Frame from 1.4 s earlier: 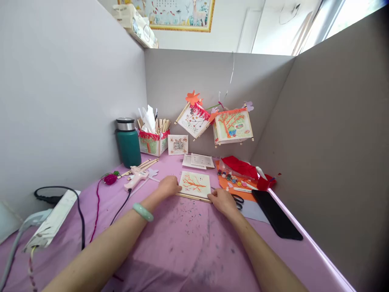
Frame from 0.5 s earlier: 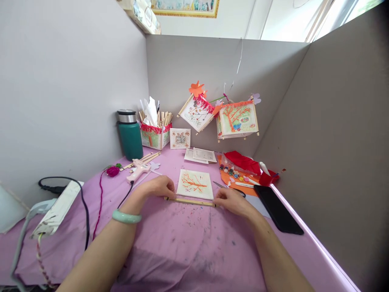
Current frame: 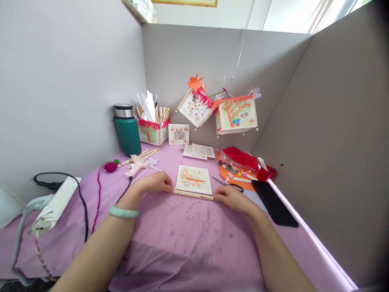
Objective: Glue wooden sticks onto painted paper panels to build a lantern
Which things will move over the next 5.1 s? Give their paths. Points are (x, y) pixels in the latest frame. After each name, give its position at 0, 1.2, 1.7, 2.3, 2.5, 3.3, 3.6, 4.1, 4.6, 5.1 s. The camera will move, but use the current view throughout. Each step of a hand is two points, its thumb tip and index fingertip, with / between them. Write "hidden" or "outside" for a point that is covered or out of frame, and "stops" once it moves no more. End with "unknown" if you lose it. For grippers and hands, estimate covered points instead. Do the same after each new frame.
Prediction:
pink hot glue gun: (137, 165) (137, 165) (137, 165) (137, 165) (137, 165) (142, 155) (186, 172) (214, 196) (218, 199) (219, 200)
left hand: (171, 191)/(170, 193) (171, 199)/(170, 195) (168, 198)/(169, 195) (168, 181)/(168, 182) (149, 158)/(148, 157) (143, 161)/(134, 155) (183, 184)/(177, 184) (205, 202)/(197, 212) (206, 205)/(197, 213) (208, 205)/(196, 214)
right hand: (216, 197)/(219, 203) (216, 208)/(216, 206) (216, 208)/(214, 205) (216, 198)/(217, 202) (216, 196)/(219, 201) (218, 190)/(219, 195) stops

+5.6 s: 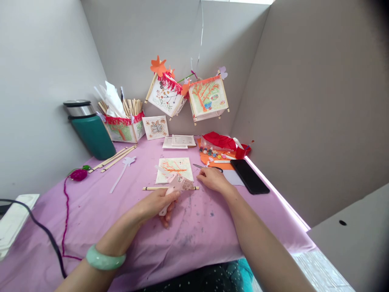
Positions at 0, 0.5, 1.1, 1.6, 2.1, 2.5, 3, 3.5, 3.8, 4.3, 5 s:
pink hot glue gun: (178, 186) (178, 186) (172, 185) (166, 186) (155, 187) (148, 188) (140, 188) (135, 189) (131, 189) (123, 189) (105, 192)
left hand: (184, 192)/(175, 203) (183, 191)/(174, 204) (178, 193)/(169, 204) (174, 193)/(166, 204) (167, 193)/(157, 206) (163, 195)/(154, 207) (155, 195)/(149, 206) (152, 196)/(143, 207) (150, 195)/(143, 206) (142, 196)/(135, 209) (132, 197)/(125, 211)

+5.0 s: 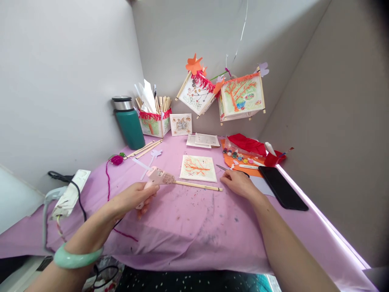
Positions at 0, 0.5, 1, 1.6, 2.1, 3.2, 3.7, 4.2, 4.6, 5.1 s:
pink hot glue gun: (158, 177) (156, 176) (163, 178) (177, 179) (189, 179) (169, 176) (175, 176) (191, 177) (197, 177) (189, 177)
left hand: (163, 186)/(155, 197) (161, 186)/(152, 197) (167, 188)/(156, 199) (179, 189)/(166, 199) (191, 190)/(178, 198) (173, 187)/(161, 195) (178, 186)/(168, 194) (192, 188)/(181, 195) (198, 187)/(188, 194) (191, 187)/(179, 194)

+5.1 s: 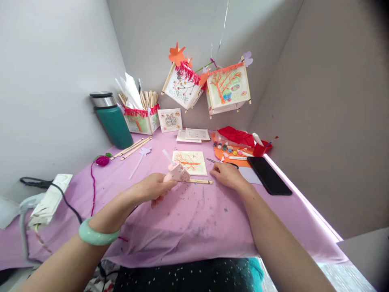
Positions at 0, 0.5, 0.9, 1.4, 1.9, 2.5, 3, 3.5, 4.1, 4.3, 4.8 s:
pink hot glue gun: (177, 173) (168, 173) (173, 172) (178, 172) (178, 173) (169, 173) (164, 173) (159, 172) (144, 163) (139, 163) (133, 168)
left hand: (179, 183)/(168, 190) (170, 183)/(159, 191) (175, 183)/(165, 191) (180, 182)/(170, 190) (177, 183)/(170, 190) (169, 182)/(161, 190) (164, 182)/(155, 190) (159, 184)/(150, 193) (140, 174)/(137, 169) (134, 173)/(134, 170) (156, 164)/(158, 166)
right hand: (213, 172)/(214, 174) (213, 171)/(215, 174) (213, 171)/(215, 175) (213, 172)/(214, 174) (179, 164)/(176, 156) (164, 161)/(165, 164) (159, 160)/(160, 163) (155, 163)/(154, 159) (199, 159)/(199, 162) (206, 161)/(206, 165) (210, 162)/(209, 164)

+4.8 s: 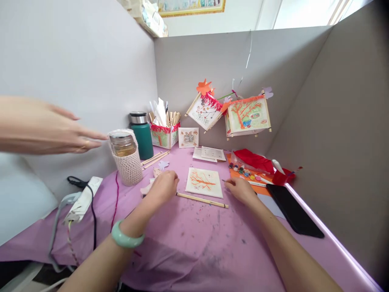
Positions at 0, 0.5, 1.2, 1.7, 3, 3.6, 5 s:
right hand: (226, 184)/(225, 186) (219, 185)/(220, 182) (227, 187)/(231, 194) (224, 190)/(227, 195) (223, 197)/(224, 200) (223, 197)/(225, 202) (223, 200)/(222, 202)

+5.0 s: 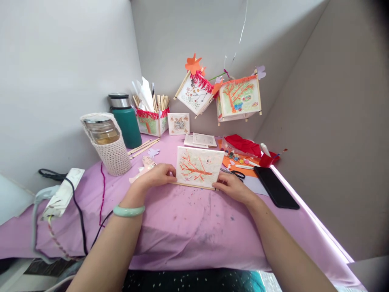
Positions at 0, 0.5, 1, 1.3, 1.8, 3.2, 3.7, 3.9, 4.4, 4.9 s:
right hand: (214, 184)/(213, 186) (214, 184)/(216, 187) (214, 184)/(216, 187) (212, 185)/(211, 186) (213, 186)/(212, 187) (213, 185)/(210, 183) (213, 186)/(209, 182) (211, 186)/(205, 178) stops

